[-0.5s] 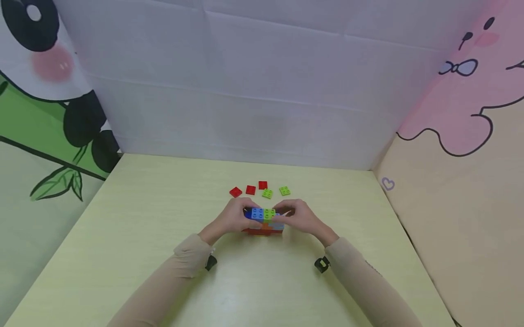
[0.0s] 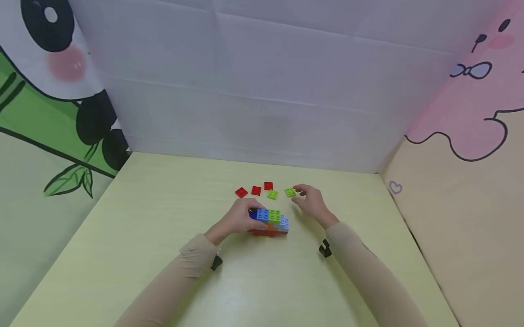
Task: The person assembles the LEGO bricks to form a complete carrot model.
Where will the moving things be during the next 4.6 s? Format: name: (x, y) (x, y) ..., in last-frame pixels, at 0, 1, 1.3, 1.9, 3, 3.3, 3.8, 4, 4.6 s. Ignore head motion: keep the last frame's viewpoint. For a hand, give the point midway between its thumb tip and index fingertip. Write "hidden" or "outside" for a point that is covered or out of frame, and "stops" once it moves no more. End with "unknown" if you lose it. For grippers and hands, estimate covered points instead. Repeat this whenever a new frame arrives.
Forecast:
lime green square LEGO plate: (290, 193) (291, 195) (293, 198) (292, 199) (287, 204) (284, 210) stops
right hand: (285, 193) (282, 195) (283, 198) (282, 199) (276, 206) (273, 212) (270, 215) stops

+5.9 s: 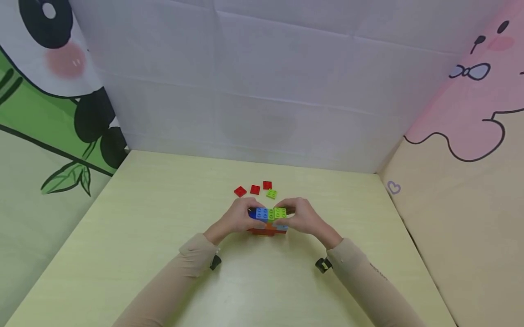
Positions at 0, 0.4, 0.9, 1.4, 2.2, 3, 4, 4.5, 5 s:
red square LEGO plate: (240, 192) (240, 192) (240, 192) (240, 192) (240, 192) (241, 191) (245, 195) (248, 204) (254, 209)
left hand: (260, 217) (260, 217) (259, 217) (254, 219) (235, 194) (235, 193) (240, 195) (244, 204) (251, 210)

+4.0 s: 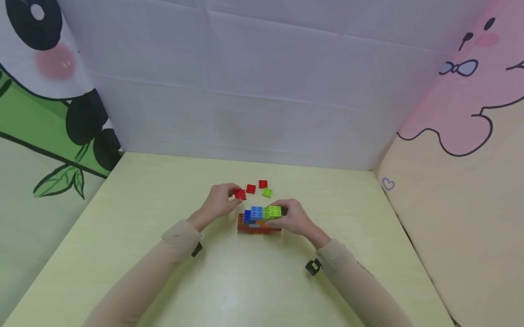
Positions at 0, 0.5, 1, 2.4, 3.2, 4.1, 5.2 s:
red square LEGO plate: (240, 194) (243, 203) (249, 208) stops
left hand: (236, 194) (239, 203) (246, 209) (249, 212) stops
right hand: (259, 216) (258, 216) (259, 215) (259, 215) (258, 215) (259, 215) (264, 192)

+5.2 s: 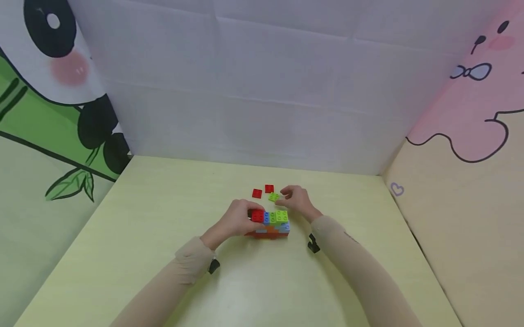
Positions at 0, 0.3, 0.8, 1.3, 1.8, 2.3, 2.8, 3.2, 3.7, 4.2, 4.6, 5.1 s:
lime green square LEGO plate: (274, 197) (275, 196) (275, 198) (279, 195) (275, 198) (271, 212) stops
right hand: (271, 196) (268, 197) (266, 198) (270, 197) (266, 199) (262, 212) (261, 215) (261, 216) stops

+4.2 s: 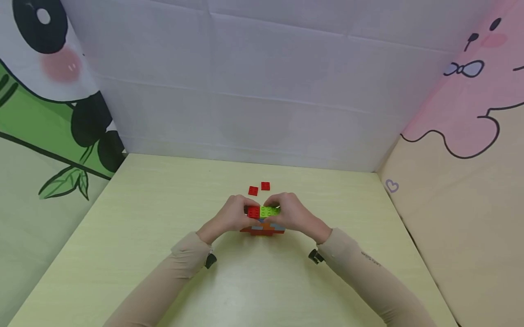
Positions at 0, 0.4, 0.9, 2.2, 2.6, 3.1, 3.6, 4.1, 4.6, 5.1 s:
right hand: (257, 214) (256, 216) (256, 216) (254, 217) (255, 216) (254, 215) (256, 211) (264, 187) (260, 186) (259, 192)

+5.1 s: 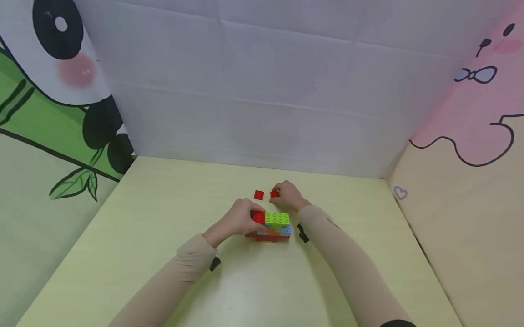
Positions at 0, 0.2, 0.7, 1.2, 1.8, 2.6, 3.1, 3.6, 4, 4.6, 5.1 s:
red square LEGO plate: (274, 194) (277, 197) (280, 190) (282, 192) (290, 198) (291, 215) stops
right hand: (264, 197) (267, 198) (268, 193) (270, 194) (279, 200) (279, 218) (280, 219) (279, 219) (279, 220) (277, 220) (268, 223)

